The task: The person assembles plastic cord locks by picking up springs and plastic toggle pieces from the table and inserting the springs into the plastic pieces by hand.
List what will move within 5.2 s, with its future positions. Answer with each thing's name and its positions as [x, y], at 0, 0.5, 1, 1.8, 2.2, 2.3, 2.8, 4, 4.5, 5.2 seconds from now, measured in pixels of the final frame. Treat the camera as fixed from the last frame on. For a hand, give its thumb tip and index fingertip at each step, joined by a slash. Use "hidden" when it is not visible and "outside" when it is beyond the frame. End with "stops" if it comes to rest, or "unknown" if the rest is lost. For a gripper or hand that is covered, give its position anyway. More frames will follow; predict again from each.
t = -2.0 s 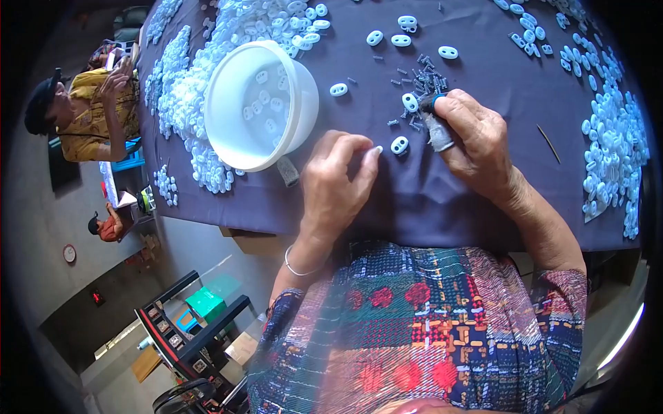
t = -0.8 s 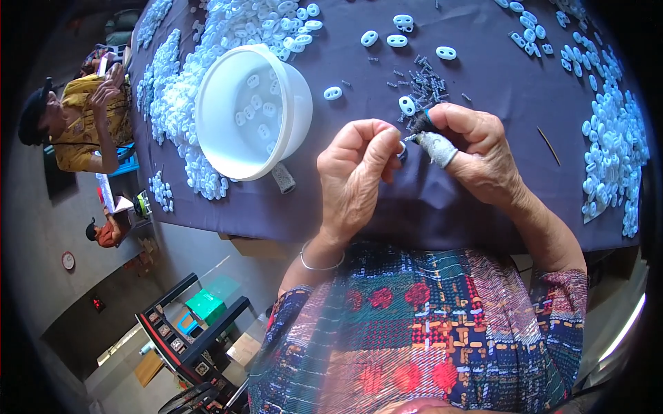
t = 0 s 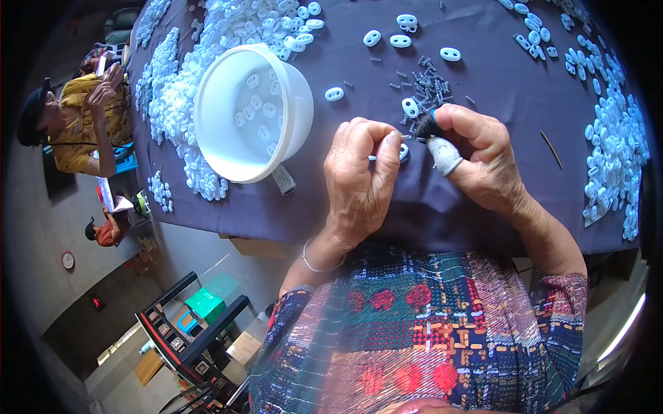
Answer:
white oval cord lock shell: [407, 20] [407, 20] [407, 20] [407, 20] [407, 20] [407, 20] [407, 20] [407, 20] [414, 23] [431, 117]
left hand: [395, 141]/[390, 142] [400, 141]/[393, 142] [406, 145]/[401, 139] [404, 141]/[406, 132] [405, 147]/[401, 137] [402, 145]/[395, 137] [390, 160]/[383, 148] [409, 135]/[408, 125] [430, 148]/[428, 145] [428, 135]/[415, 113]
right hand: [431, 147]/[425, 125] [432, 143]/[432, 124] [430, 147]/[431, 123] [432, 142]/[433, 126] [429, 143]/[435, 128] [430, 143]/[435, 125] [435, 147]/[432, 128] [465, 102]/[464, 87] [418, 24]/[427, 9] [439, 117]/[437, 98]

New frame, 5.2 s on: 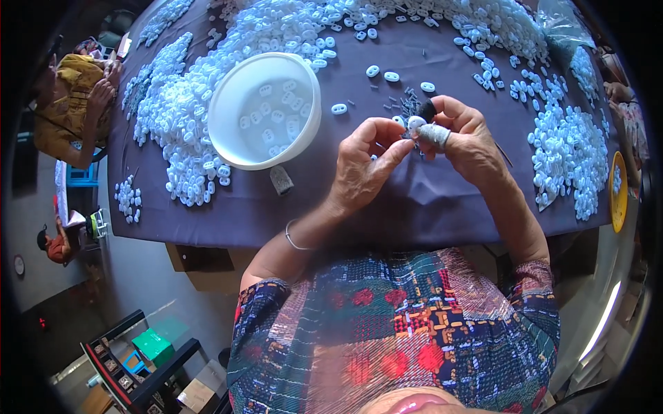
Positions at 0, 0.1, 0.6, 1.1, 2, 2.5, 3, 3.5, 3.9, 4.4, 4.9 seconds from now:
white oval cord lock shell: [416, 123] [413, 129] [388, 134] [365, 140] [352, 139] stops
small white toggle insert: hidden hidden hidden [415, 142] [405, 155] [403, 164] [412, 157] [417, 151] [420, 149] [414, 154] [407, 162]
left hand: [408, 145]/[398, 130] [410, 149]/[400, 135] [405, 148]/[400, 141] [373, 139]/[364, 132] [401, 159]/[392, 157] [397, 172]/[390, 167] [396, 155]/[386, 153] [351, 174]/[346, 160] [367, 165]/[366, 150] [386, 164]/[383, 156] [396, 173]/[388, 157]
right hand: [419, 128]/[416, 116] [417, 134]/[413, 122] [411, 150]/[411, 126] [419, 138]/[416, 122] [409, 164]/[404, 147] [408, 177]/[403, 162] [416, 166]/[415, 149] [418, 159]/[422, 140] [420, 157]/[426, 140] [417, 161]/[419, 149] [412, 168]/[410, 160]

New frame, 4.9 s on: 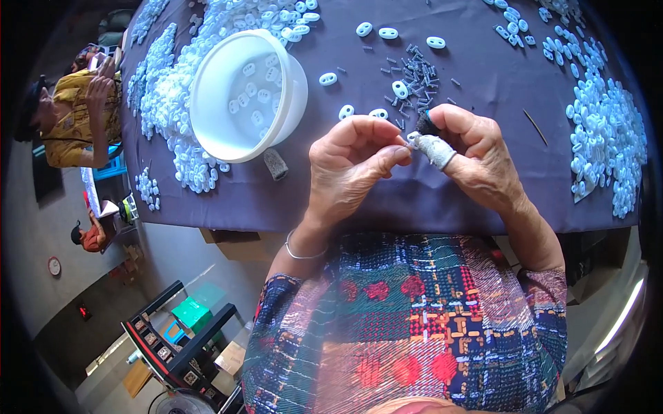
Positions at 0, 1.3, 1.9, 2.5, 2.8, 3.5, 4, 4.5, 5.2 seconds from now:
white oval cord lock shell: hidden hidden hidden hidden hidden hidden hidden [367, 135] [375, 157]
small white toggle insert: [413, 139] [411, 151] [412, 137] [409, 143] [408, 140] [410, 134] [407, 139] [415, 124] [409, 136]
small metal spring: [407, 146] [404, 152] [404, 144] [405, 146] [403, 143] [401, 139] [402, 139] [404, 128] [399, 140]
left hand: [402, 150]/[393, 130] [404, 160]/[396, 135] [401, 155]/[395, 135] [403, 150]/[397, 149] [401, 149]/[395, 148] [385, 134]/[386, 139] [400, 139]/[394, 143] [360, 145]/[350, 136] [378, 157]/[368, 149]
right hand: [423, 144]/[422, 133] [423, 154]/[425, 140] [418, 137]/[417, 135] [421, 151]/[420, 137] [419, 149]/[415, 135] [418, 137]/[416, 137] [416, 139]/[417, 144] [419, 130]/[417, 128] [416, 142]/[415, 136]

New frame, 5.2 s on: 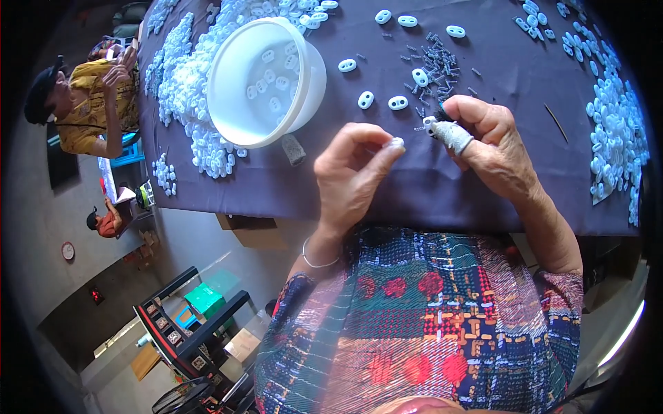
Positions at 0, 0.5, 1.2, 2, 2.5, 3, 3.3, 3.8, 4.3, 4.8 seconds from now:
white oval cord lock shell: [395, 144] [396, 140] [405, 144] [405, 146] [405, 147] [405, 148] [406, 149] [408, 149] stops
small white toggle insert: [430, 124] [432, 129] [425, 136] [423, 138] [424, 137] [422, 139] [423, 139] [421, 142] [418, 147] [418, 148]
small metal spring: [420, 128] [421, 133] [416, 141] [415, 143] [416, 142] [414, 145] [415, 145] [415, 147] hidden hidden
left hand: [398, 145]/[388, 136] [377, 130]/[392, 123] [394, 142]/[398, 131] [395, 143]/[398, 134] unknown
right hand: [437, 130]/[436, 125] [436, 135]/[436, 125] [433, 140]/[443, 144] [431, 141]/[439, 144] [433, 141]/[440, 145] [431, 145]/[442, 146] [431, 145]/[441, 143] [431, 149]/[440, 146] [431, 151]/[433, 145] [432, 152]/[431, 146]

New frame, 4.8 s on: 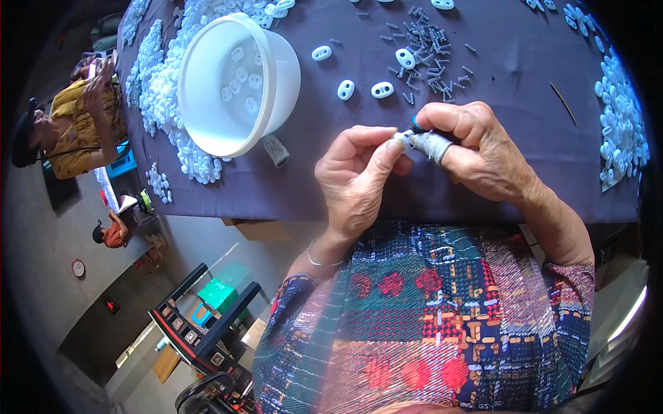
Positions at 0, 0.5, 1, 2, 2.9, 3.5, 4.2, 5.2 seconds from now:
left hand: [396, 145]/[392, 132] [399, 144]/[396, 134] [387, 133]/[387, 128] [404, 150]/[410, 153] [404, 150]/[407, 154] [405, 149]/[405, 151] [402, 149]/[405, 153] [386, 106]/[379, 84]
right hand: [425, 142]/[423, 134] [427, 146]/[421, 146] [412, 153]/[420, 129] [419, 166]/[431, 153] [420, 167]/[426, 154] [416, 162]/[422, 146] [417, 162]/[426, 152] [448, 84]/[454, 72]

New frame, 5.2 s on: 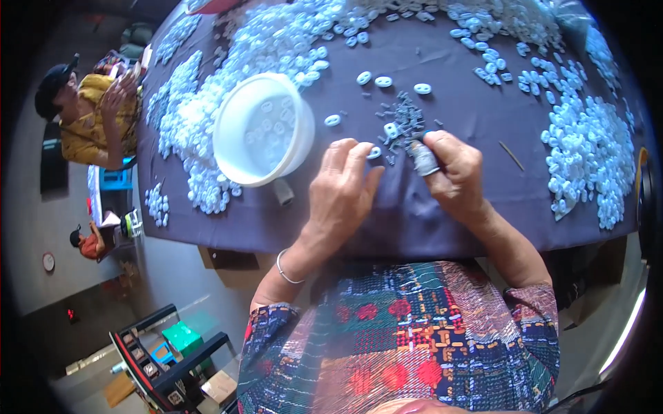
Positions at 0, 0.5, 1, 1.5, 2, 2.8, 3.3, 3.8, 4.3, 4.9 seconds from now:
white oval cord lock shell: [373, 152] [373, 152] [373, 152] [373, 152] [373, 152] [373, 152] [373, 152] [373, 152] [371, 187] hidden
small white toggle insert: hidden hidden hidden hidden [447, 144] [444, 171] [431, 191] stops
left hand: [372, 166]/[369, 148] [400, 102]/[394, 85] [380, 155]/[373, 134] [381, 155]/[373, 140] [384, 160]/[379, 149] [379, 153]/[374, 142] [378, 154]/[375, 146] [381, 163]/[376, 153] [374, 190]/[366, 181] [395, 203]/[392, 197]
right hand: [418, 150]/[422, 141] [430, 143]/[437, 131] [478, 92]/[494, 72] [488, 86]/[491, 69] [476, 165]/[473, 148] [455, 181]/[452, 172] [450, 197]/[452, 180] [440, 204]/[441, 193] [450, 202]/[449, 189] [440, 202]/[443, 191]

